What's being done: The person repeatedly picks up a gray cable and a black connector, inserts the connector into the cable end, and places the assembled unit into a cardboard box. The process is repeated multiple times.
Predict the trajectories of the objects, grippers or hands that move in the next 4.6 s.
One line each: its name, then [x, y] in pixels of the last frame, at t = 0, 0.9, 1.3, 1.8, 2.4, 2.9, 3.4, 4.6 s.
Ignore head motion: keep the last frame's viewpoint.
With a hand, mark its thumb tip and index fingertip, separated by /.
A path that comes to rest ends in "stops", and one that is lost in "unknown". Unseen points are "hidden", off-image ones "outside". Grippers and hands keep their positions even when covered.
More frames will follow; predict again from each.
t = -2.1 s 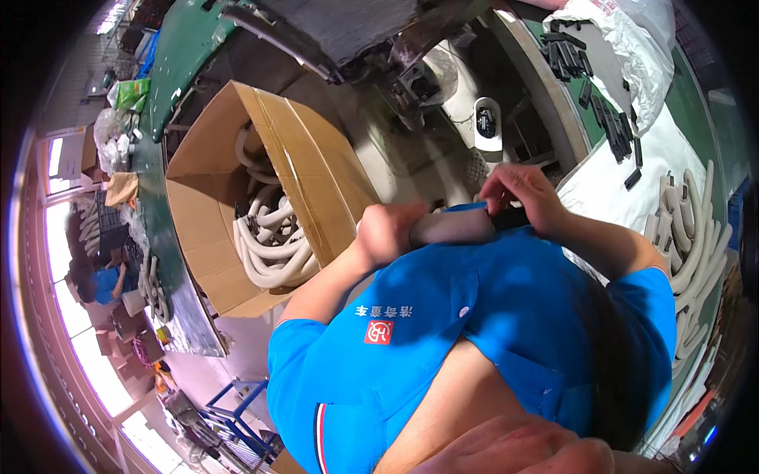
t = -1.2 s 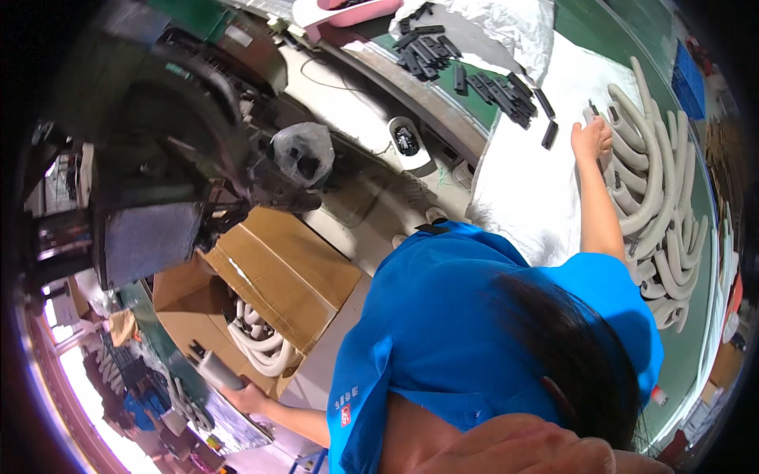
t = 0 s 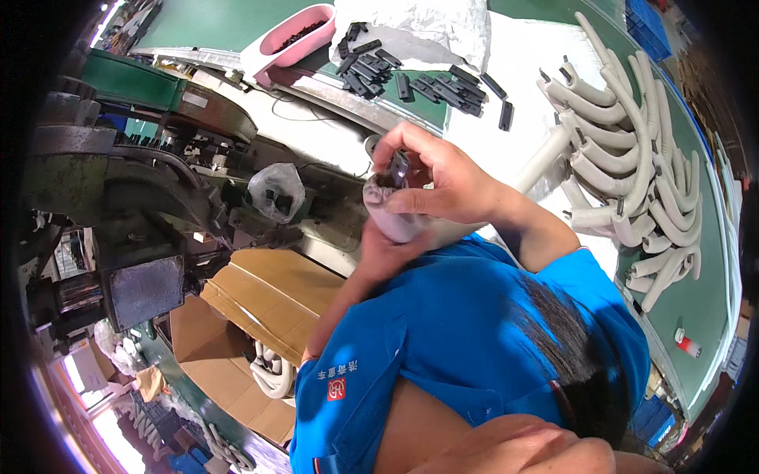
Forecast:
gray foam-covered curved tube: [457, 228] [313, 291] [333, 310] [268, 263] [284, 234] [288, 228] [272, 262] [353, 292]
black plastic connector: [406, 168] [334, 228] [340, 271] [260, 200] [299, 170] [307, 164] [280, 208] [369, 272]
left hand: [427, 231]/[412, 200] [323, 305]/[299, 287] [348, 323]/[329, 306] [277, 277]/[259, 268] [279, 268]/[268, 261] [280, 268]/[267, 257] [279, 284]/[262, 269] [360, 303]/[347, 286]
right hand: [390, 206]/[383, 167] [338, 218]/[324, 222] [325, 255]/[332, 266] [254, 201]/[250, 192] [307, 188]/[302, 184] [293, 177]/[294, 170] [260, 195]/[258, 194] [330, 232]/[351, 260]

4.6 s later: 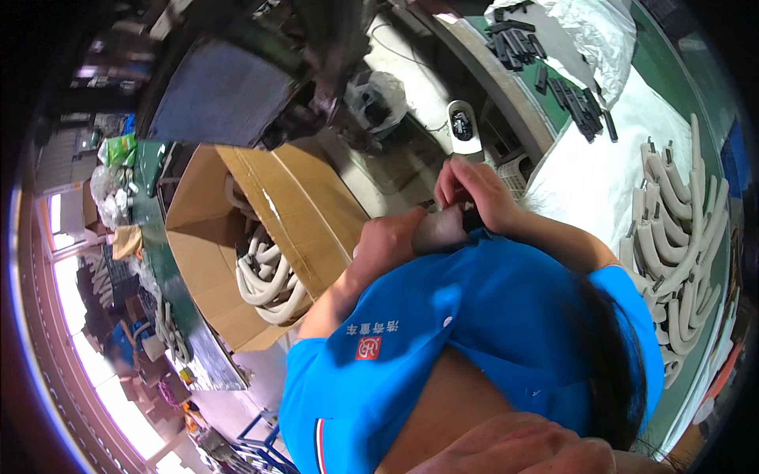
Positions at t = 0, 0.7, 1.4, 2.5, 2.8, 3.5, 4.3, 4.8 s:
gray foam-covered curved tube: [436, 231] [402, 237] [422, 256] [435, 202] [436, 211] [432, 197] [441, 245] [434, 248]
black plastic connector: [472, 219] [288, 231] hidden hidden hidden hidden hidden hidden
black plastic connector: hidden [591, 100] [490, 128] [484, 197] [503, 211] [491, 154] [486, 190] [458, 206]
left hand: [430, 246]/[424, 222] [345, 247]/[326, 234] [327, 212]/[331, 201] [458, 229]/[425, 164] [461, 220]/[427, 183] [452, 209]/[430, 180] [454, 262]/[450, 235] [447, 265]/[445, 237]
right hand: [458, 160]/[456, 198] [572, 105]/[580, 102] [473, 146]/[486, 147] [451, 221]/[457, 187] [456, 231]/[464, 172] [486, 157]/[476, 177] [467, 164]/[495, 170] [435, 166]/[464, 184]

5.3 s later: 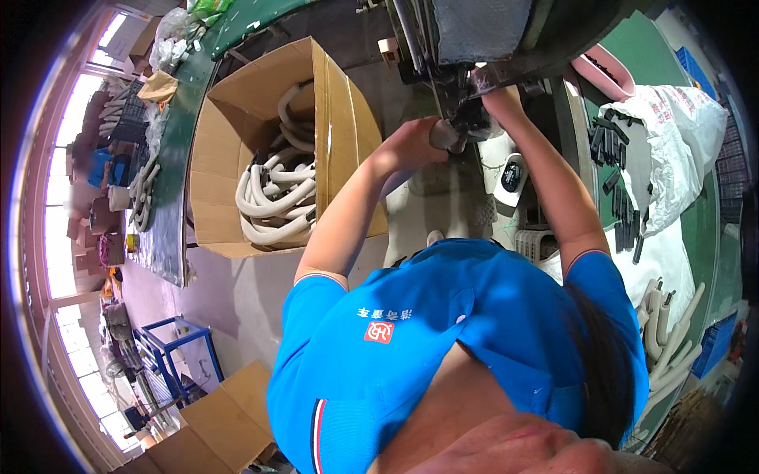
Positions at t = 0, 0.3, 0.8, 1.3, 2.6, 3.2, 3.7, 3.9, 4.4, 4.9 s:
gray foam-covered curved tube: [440, 137] [430, 133] [421, 140] [441, 139] [330, 209] [432, 235] [179, 224] [243, 212] hidden hidden
gray foam-covered curved tube: hidden hidden hidden hidden hidden hidden hidden hidden [629, 356] [657, 332]
black plastic connector: [472, 114] [472, 118] [478, 112] [496, 114] [392, 159] [475, 230] [281, 157] hidden hidden hidden
left hand: [443, 157]/[443, 131] [431, 148]/[438, 123] [411, 155]/[407, 133] [422, 149]/[418, 131] [337, 227]/[328, 200] [422, 243]/[428, 222] [243, 202]/[237, 183] [298, 185]/[286, 164] [411, 205]/[419, 192] [519, 246]/[537, 230]
right hand: [471, 80]/[473, 71] [469, 80]/[468, 74] [475, 88]/[472, 88] [481, 122]/[483, 119] [478, 127]/[472, 111] [460, 211]/[464, 218] [417, 192]/[413, 171] [488, 201]/[487, 191] [623, 319]/[636, 317] [662, 318]/[670, 313]

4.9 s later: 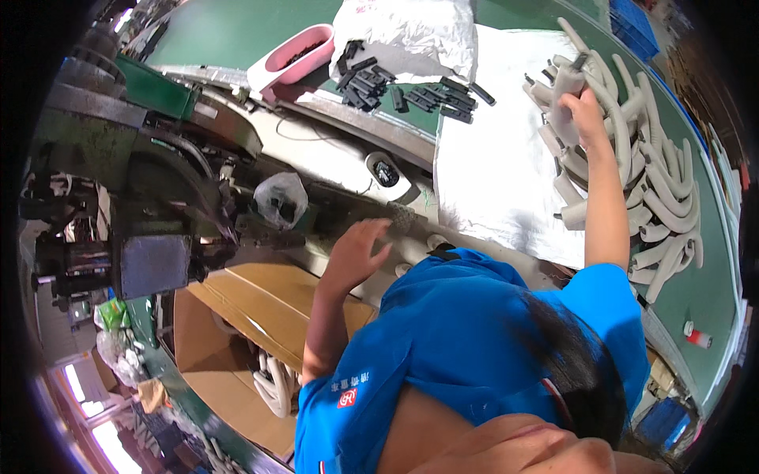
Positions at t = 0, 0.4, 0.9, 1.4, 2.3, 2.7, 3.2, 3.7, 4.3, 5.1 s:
gray foam-covered curved tube: [569, 113] [420, 196] [337, 299] [326, 271] [305, 292] [264, 266] [269, 265] [287, 246] [276, 244] [316, 323]
gray foam-covered curved tube: [619, 124] [546, 112] [449, 105] stops
black plastic connector: hidden hidden [422, 109] [359, 167] [306, 242] [267, 212] [278, 212] [307, 179] [293, 180] [320, 268]
left hand: [388, 247]/[384, 221] [412, 196]/[395, 172] [334, 335]/[309, 285] [346, 283]/[324, 273] [325, 299]/[304, 288] [280, 278]/[257, 267] [285, 279]/[273, 271] [284, 278]/[274, 270] [279, 278]/[267, 269] [334, 331]/[317, 318]
right hand: [559, 98]/[561, 84] [441, 154]/[430, 127] [421, 121]/[430, 113] [354, 144]/[360, 154] [288, 220]/[302, 225] [254, 202]/[257, 195] [264, 200]/[273, 199] [306, 200]/[302, 195] [290, 187]/[293, 180] [302, 202]/[300, 201]

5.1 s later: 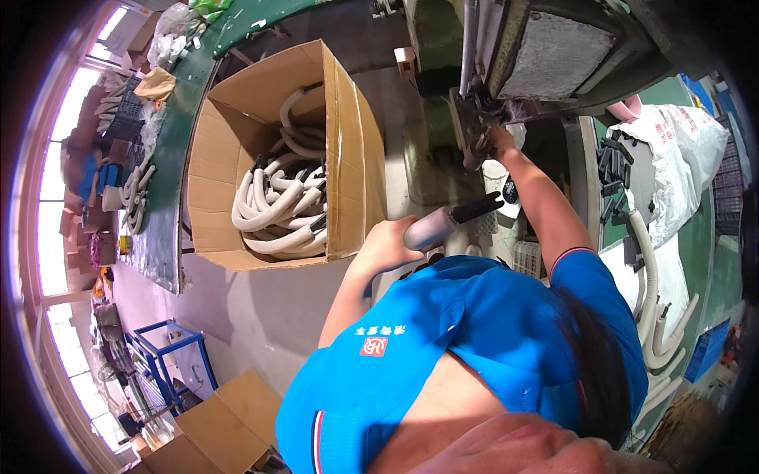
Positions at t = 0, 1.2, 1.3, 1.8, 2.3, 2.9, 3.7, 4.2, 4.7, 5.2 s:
gray foam-covered curved tube: [423, 232] [424, 225] [425, 225] [453, 237] [391, 230] [332, 211] [408, 256] [474, 271] [478, 244] [550, 224]
black plastic connector: [478, 207] [471, 185] [472, 185] [502, 230] [500, 263] [380, 275] [461, 255] [377, 202] [306, 161] hidden
left hand: [420, 253]/[417, 225] [427, 248]/[416, 233] [426, 248]/[416, 233] [442, 253]/[444, 227] [456, 261]/[462, 248] [340, 259]/[330, 260] [398, 268]/[402, 239] [473, 279]/[476, 253] [353, 188]/[351, 177] [568, 258]/[585, 178]
right hand: [486, 139]/[484, 135] [490, 118]/[490, 120] [484, 121]/[486, 125] [508, 207]/[507, 222] [492, 251]/[499, 252] [428, 285]/[423, 259] [572, 198]/[527, 185] [513, 223]/[486, 248] [583, 229]/[569, 204] [491, 280]/[489, 255]

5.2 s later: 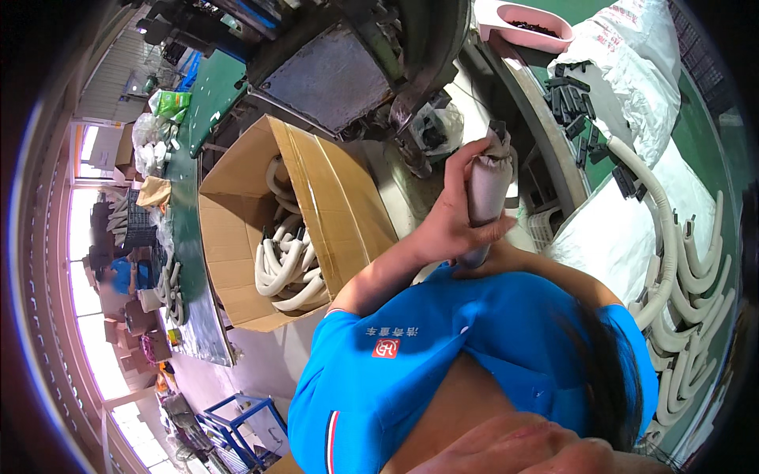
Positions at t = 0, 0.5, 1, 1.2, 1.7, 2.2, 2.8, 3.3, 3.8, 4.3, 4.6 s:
gray foam-covered curved tube: [486, 201] [486, 214] [479, 209] [468, 243] [471, 224] [467, 242] [449, 272] [418, 194] [397, 164] [390, 174] [395, 170]
black plastic connector: hidden hidden hidden hidden [580, 140] [517, 192] [481, 236] [432, 160] [425, 143] [432, 134] [443, 124]
left hand: [505, 229]/[483, 144] [502, 240]/[477, 162] [490, 226]/[473, 186] [474, 221]/[448, 193] [484, 243]/[474, 203] [483, 264]/[491, 226] [479, 286]/[486, 261] [429, 211]/[426, 184] [401, 181]/[400, 154] [383, 193]/[375, 176] [388, 189]/[382, 172]
right hand: [461, 275]/[453, 252] [489, 228]/[505, 181] [506, 206]/[514, 183] [557, 149]/[555, 145] [572, 147]/[576, 149] [530, 170]/[512, 183] [481, 193]/[485, 209] [429, 132]/[431, 141] [416, 117]/[412, 101] [430, 111]/[432, 113] [442, 123]/[444, 118]

